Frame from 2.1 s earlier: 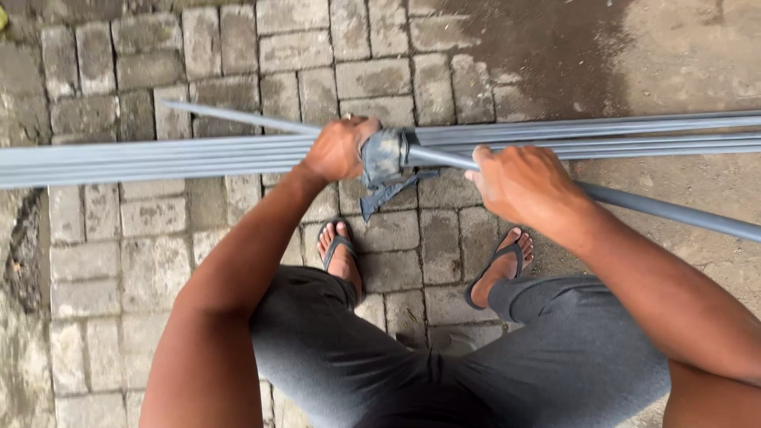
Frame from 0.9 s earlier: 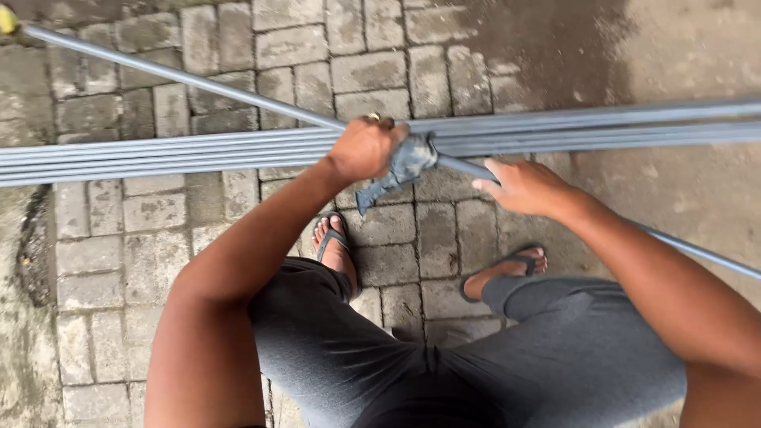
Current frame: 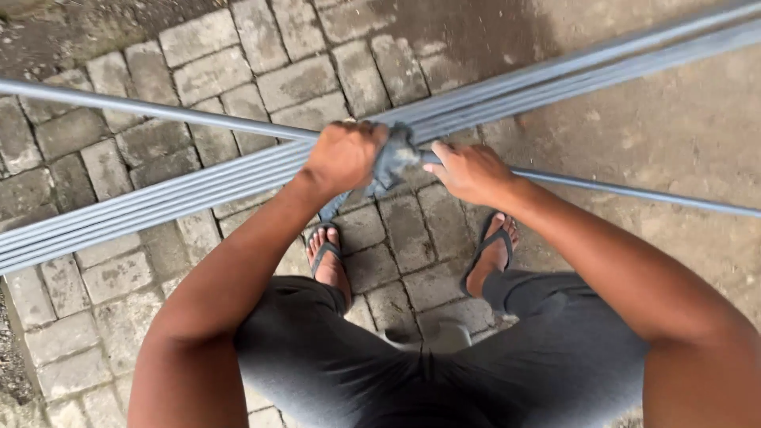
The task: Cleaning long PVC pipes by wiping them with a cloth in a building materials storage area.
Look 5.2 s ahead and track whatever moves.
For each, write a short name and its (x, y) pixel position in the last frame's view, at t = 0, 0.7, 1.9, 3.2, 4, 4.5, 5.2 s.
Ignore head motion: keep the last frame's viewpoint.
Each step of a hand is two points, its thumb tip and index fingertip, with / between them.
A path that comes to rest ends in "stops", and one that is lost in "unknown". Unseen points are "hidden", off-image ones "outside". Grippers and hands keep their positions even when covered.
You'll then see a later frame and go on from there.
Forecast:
long grey PVC pipe: (380, 146) (404, 165) (409, 161) (464, 176) (497, 174) (542, 184) (542, 203)
grey-blue wiping cloth: (394, 156) (421, 176) (419, 179) (413, 176) (391, 166) (390, 155) (418, 189)
left hand: (364, 154)/(373, 145) (393, 169)/(399, 163) (392, 169)/(399, 165) (403, 161)/(406, 159) (371, 154)/(382, 151) (364, 160)/(371, 157) (396, 176)/(401, 174)
right hand: (431, 172)/(437, 155) (448, 184)/(444, 164) (457, 181)/(446, 161) (474, 188)/(469, 183) (476, 184)/(474, 167) (458, 178)/(462, 174) (449, 190)/(449, 192)

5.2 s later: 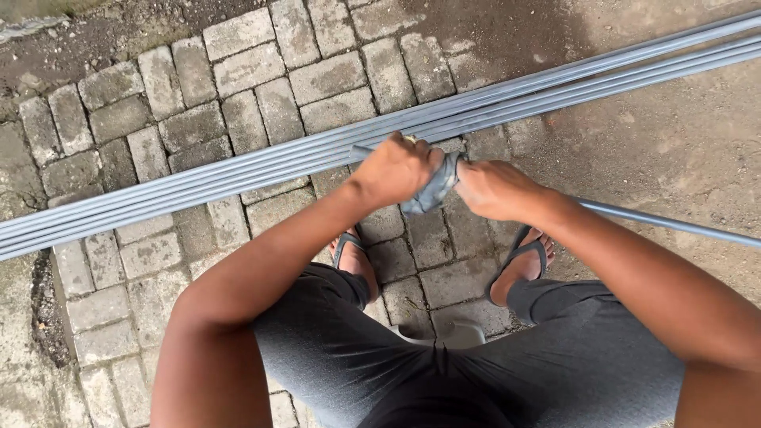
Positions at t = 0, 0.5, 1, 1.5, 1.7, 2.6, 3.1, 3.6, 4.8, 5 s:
long grey PVC pipe: (559, 200) (575, 180) (579, 178) (574, 168) (568, 173) (564, 174) (573, 181) (572, 185) (482, 183) (457, 167)
grey-blue wiping cloth: (434, 182) (344, 138) (374, 132) (389, 144) (398, 138) (440, 135) (442, 100) (417, 137) (423, 173) (454, 171)
left hand: (413, 168)/(418, 166) (315, 136)/(324, 129) (385, 155)/(380, 115) (397, 131)/(397, 136) (413, 127)/(422, 141) (397, 149)/(391, 103) (383, 105)/(393, 107) (390, 148)/(389, 126) (383, 168)/(379, 172) (356, 160)/(354, 158)
right hand: (465, 184)/(465, 187) (497, 164)/(496, 160) (483, 161)/(481, 145) (478, 146)/(469, 123) (466, 153)/(458, 117) (437, 145)/(446, 132) (421, 135)/(435, 125) (427, 134)/(424, 95) (429, 193)/(424, 156) (455, 192)/(450, 154)

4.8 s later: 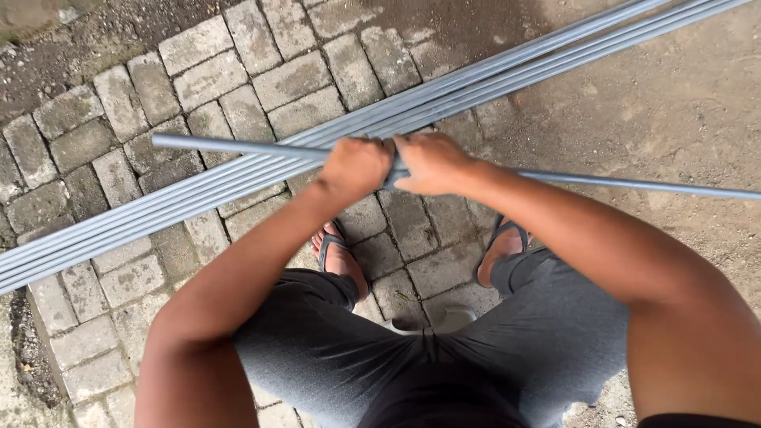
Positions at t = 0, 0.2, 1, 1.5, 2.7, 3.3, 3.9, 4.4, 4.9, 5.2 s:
long grey PVC pipe: (458, 168) (431, 154) (395, 163) (401, 161) (427, 192) (462, 173) (466, 145) (477, 152) (454, 176) (451, 163)
grey-blue wiping cloth: (398, 164) (429, 159) (419, 168) (433, 169) (420, 193) (439, 177) (490, 146) (493, 155) (453, 180) (467, 164)
left hand: (358, 163)/(355, 168) (330, 158)/(328, 156) (369, 177)/(360, 187) (370, 172)/(365, 179) (398, 185)/(392, 187) (364, 179)/(364, 173) (330, 162)/(328, 150) (319, 162)/(311, 154) (364, 188)/(362, 182) (352, 180)/(351, 174)
right hand: (406, 183)/(398, 147) (432, 179)/(423, 142) (427, 182)/(411, 152) (440, 183)/(427, 153) (432, 204)/(419, 175) (451, 195)/(437, 167) (498, 171)/(481, 139) (490, 176)/(475, 141) (453, 195)/(433, 160) (469, 181)/(456, 146)

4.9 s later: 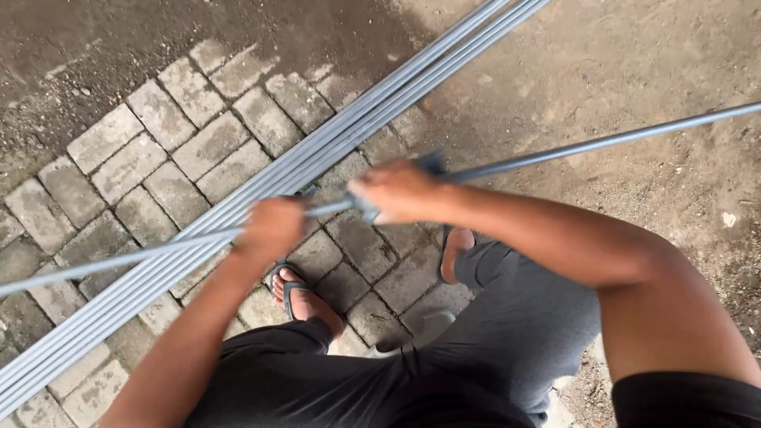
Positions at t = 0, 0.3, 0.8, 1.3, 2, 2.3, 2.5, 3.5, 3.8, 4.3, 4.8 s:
long grey PVC pipe: (380, 194) (374, 183) (373, 177) (333, 193) (339, 177) (363, 195) (328, 179) (347, 196) (341, 203) (357, 197) (333, 210)
grey-blue wiping cloth: (378, 199) (387, 180) (378, 175) (367, 170) (379, 156) (342, 214) (391, 136) (349, 201) (351, 201) (358, 201) (380, 183)
left hand: (301, 230)/(298, 224) (287, 226)/(285, 220) (297, 231)/(287, 227) (306, 229)/(303, 222) (277, 231)/(265, 237) (324, 235)/(305, 242) (279, 230)/(266, 231) (328, 227)/(319, 225) (344, 222)/(332, 221) (349, 218)/(338, 221) (332, 226)/(323, 230)
right hand: (383, 213)/(354, 186) (394, 195)/(372, 167) (375, 193)/(354, 168) (368, 186)/(346, 167) (392, 163)/(375, 151) (362, 202)/(341, 186) (390, 172)/(371, 143) (372, 196)/(347, 184) (371, 194)/(345, 183) (380, 198)/(357, 183) (397, 185)/(380, 178)

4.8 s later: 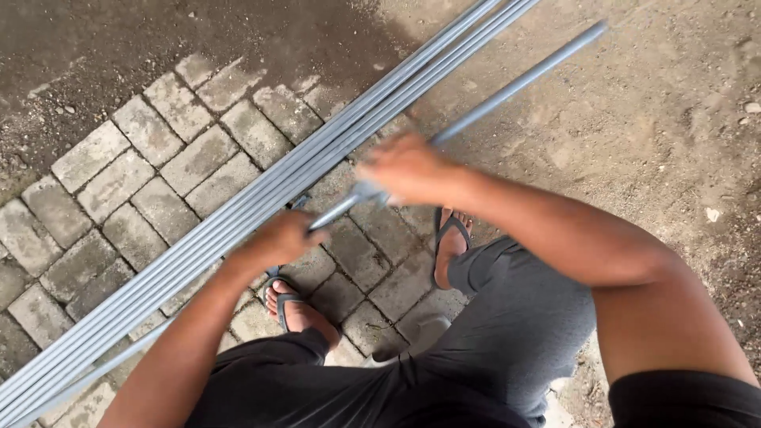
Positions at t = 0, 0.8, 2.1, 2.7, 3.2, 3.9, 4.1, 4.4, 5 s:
long grey PVC pipe: (327, 218) (245, 275) (188, 281) (161, 224) (206, 159) (193, 147) (117, 91) outside hidden
grey-blue wiping cloth: (372, 188) (352, 206) (396, 106) (332, 154) (273, 104) (329, 10) outside outside hidden
left hand: (326, 233)/(318, 238) (339, 223)/(333, 219) (319, 199)/(317, 196) (293, 119)/(298, 114) (240, 91)/(198, 71) (83, 244)/(95, 237) outside outside unknown
right hand: (389, 189)/(372, 184) (380, 203)/(352, 188) (407, 120)/(390, 79) (335, 151)/(334, 125) (266, 86)/(293, 97) outside outside outside unknown

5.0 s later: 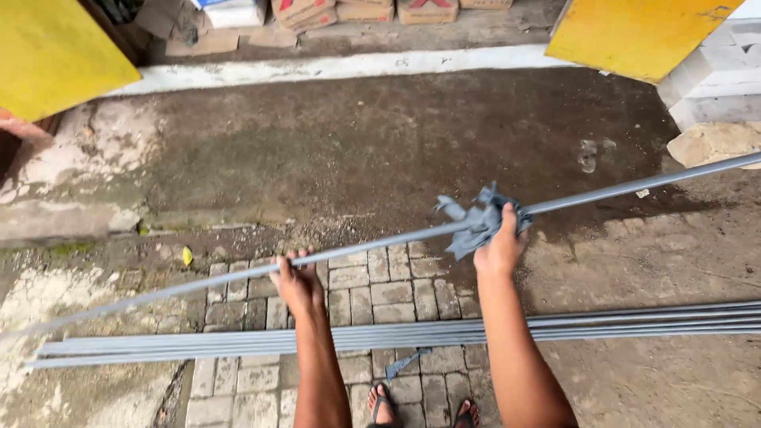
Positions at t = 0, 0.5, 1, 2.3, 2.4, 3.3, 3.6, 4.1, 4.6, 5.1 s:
long grey PVC pipe: (380, 243) (343, 224) (339, 220) (451, 303) (454, 310) (439, 317) (442, 318) (436, 335) (403, 350) (379, 358)
grey-blue wiping cloth: (483, 221) (484, 203) (480, 197) (516, 292) (515, 299) (457, 316) (482, 312) (491, 327) (468, 346) (465, 358)
left hand: (279, 258)/(275, 257) (244, 231)/(239, 230) (242, 230)/(238, 230) (404, 304)/(411, 305) (416, 309)/(424, 309) (426, 311)/(432, 314) (413, 316)/(419, 318) (408, 329)/(415, 331) (408, 339)/(415, 340) (421, 345)/(427, 346)
right hand: (506, 204)/(510, 206) (515, 188)/(516, 189) (511, 180)/(512, 182) (522, 274)/(530, 279) (520, 286)/(523, 290) (463, 303)/(465, 306) (487, 308)/(488, 308) (498, 322)/(499, 322) (475, 337)/(479, 338) (471, 346)/(478, 346)

